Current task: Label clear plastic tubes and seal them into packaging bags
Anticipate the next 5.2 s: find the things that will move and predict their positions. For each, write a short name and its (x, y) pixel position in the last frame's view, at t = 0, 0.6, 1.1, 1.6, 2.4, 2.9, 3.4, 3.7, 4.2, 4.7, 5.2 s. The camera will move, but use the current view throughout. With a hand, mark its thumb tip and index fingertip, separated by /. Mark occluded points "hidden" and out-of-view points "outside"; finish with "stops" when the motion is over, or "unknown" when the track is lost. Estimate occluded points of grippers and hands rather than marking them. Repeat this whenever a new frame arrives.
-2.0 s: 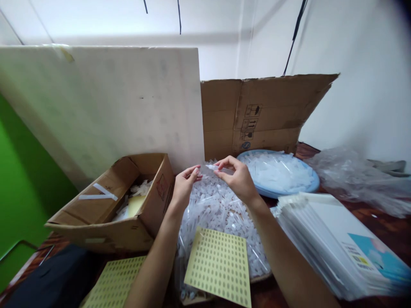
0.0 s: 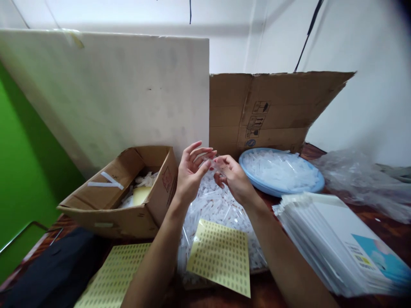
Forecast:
clear plastic tube: (214, 163) (206, 165) (202, 172) (201, 174) (207, 175) (253, 150) (230, 170) stops
yellow sticker sheet: (220, 256) (220, 256) (220, 256) (220, 256) (220, 256) (219, 257) (221, 201) (216, 199) (212, 187) (210, 189) (210, 192)
left hand: (211, 162)/(202, 144) (197, 158)/(194, 145) (185, 155)/(188, 154) (181, 155)/(184, 152) (193, 155)/(200, 152) (211, 234)/(206, 219) (219, 177)/(221, 177) (216, 167)/(215, 164) (215, 164)/(218, 162) (212, 163)/(216, 165) (212, 164)/(214, 166)
right hand: (216, 160)/(216, 163) (205, 170)/(209, 168) (202, 172)/(205, 174) (204, 172)/(206, 181) (208, 173)/(211, 179) (252, 147)/(252, 148) (217, 179)/(221, 179) (214, 171)/(215, 174) (214, 167)/(210, 166) stops

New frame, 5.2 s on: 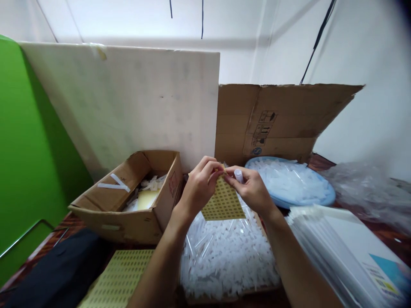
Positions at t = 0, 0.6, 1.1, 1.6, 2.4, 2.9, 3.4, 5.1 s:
clear plastic tube: (239, 175) (239, 175) (234, 177) (233, 178) (264, 172) (288, 161) (321, 148) hidden
yellow sticker sheet: (222, 199) (228, 197) (229, 194) (228, 194) (219, 227) (219, 231) stops
packaging bag with printed card: (363, 255) (363, 255) (363, 255) (363, 255) (363, 255) (363, 255) (292, 212) (212, 179)
left hand: (221, 171)/(224, 173) (229, 174)/(228, 178) (231, 174)/(230, 179) (232, 175)/(229, 178) (221, 194)/(222, 193) unknown
right hand: (223, 176)/(218, 174) (227, 174)/(221, 173) (228, 176)/(219, 175) (230, 178)/(218, 175) (262, 166)/(250, 175) (316, 151)/(286, 150) (311, 148)/(310, 134) (238, 179)/(232, 171)

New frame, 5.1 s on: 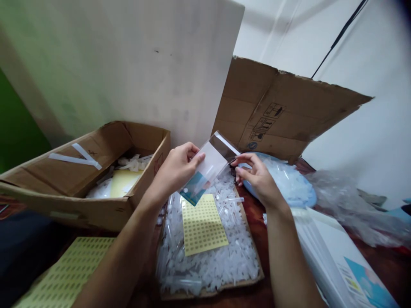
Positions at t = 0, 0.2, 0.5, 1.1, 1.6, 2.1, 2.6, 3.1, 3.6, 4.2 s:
packaging bag with printed card: (208, 169) (209, 170) (208, 169) (210, 179) (213, 177) (227, 157) (227, 197) (226, 196) (227, 200) (230, 200)
clear plastic tube: (234, 199) (234, 199) (231, 195) (240, 164) (210, 182) hidden hidden hidden hidden hidden
left hand: (207, 156)/(204, 160) (207, 156)/(202, 161) (207, 156)/(203, 160) (215, 167)/(209, 168) (218, 165)/(211, 167) (235, 173)/(239, 166) (226, 165)/(231, 160) (219, 165)/(220, 168) (220, 163)/(219, 166) (222, 162)/(220, 166)
right hand: (235, 173)/(230, 163) (232, 196)/(233, 192) (232, 192)/(232, 192) (255, 159)/(257, 151) (233, 177)/(218, 175) (240, 155)/(230, 148) (225, 163)/(216, 164) (220, 168)/(213, 174) (222, 167)/(211, 169) (223, 167)/(216, 177)

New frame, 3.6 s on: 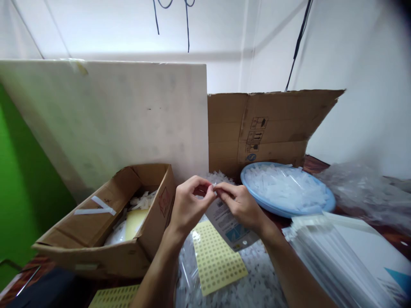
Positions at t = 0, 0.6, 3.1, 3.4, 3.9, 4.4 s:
packaging bag with printed card: (231, 222) (234, 221) (232, 219) (230, 208) (221, 195) (218, 191)
right hand: (217, 190)/(208, 194) (218, 190)/(215, 200) (223, 183)/(218, 186) (231, 174)/(229, 182) (230, 175)/(233, 173) (231, 175)/(230, 180)

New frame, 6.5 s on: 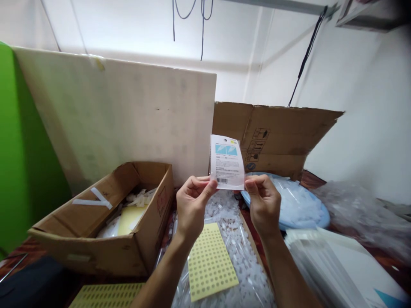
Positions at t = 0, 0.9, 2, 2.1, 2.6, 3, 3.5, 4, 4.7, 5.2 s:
packaging bag with printed card: (227, 163) (226, 159) (232, 178) (232, 179) (235, 181) (231, 181) (226, 190) hidden hidden hidden
left hand: (215, 182)/(209, 190) (210, 180)/(203, 187) (216, 181)/(216, 182) (214, 181)/(215, 180) (232, 206)/(236, 190) (216, 196)/(241, 199) (226, 207)/(233, 201) (213, 185)/(211, 189) (237, 256)/(241, 252) (233, 242)/(234, 235)

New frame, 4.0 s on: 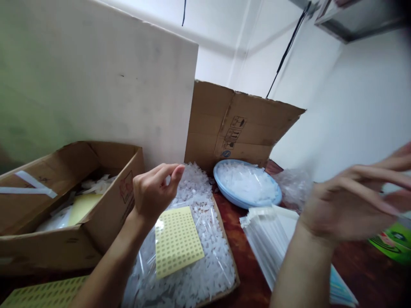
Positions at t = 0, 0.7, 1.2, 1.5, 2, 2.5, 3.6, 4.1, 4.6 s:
yellow sticker sheet: (177, 240) (177, 240) (177, 240) (176, 244) (164, 239) (151, 236) (158, 238) stops
clear plastic tube: hidden hidden (239, 177) (223, 176) (212, 183) hidden (203, 184) (196, 179) (193, 176)
left hand: (182, 169)/(181, 173) (204, 235)/(208, 232) (202, 224)/(204, 217) (177, 225)/(175, 211) (166, 205)/(172, 207) (156, 200)/(163, 203) (193, 194)/(190, 194) (188, 182)/(187, 184) (184, 180)/(184, 180)
right hand: outside/(347, 154) (241, 194)/(237, 194) (236, 175)/(233, 175) (217, 170)/(217, 176) (209, 169)/(207, 174) unknown

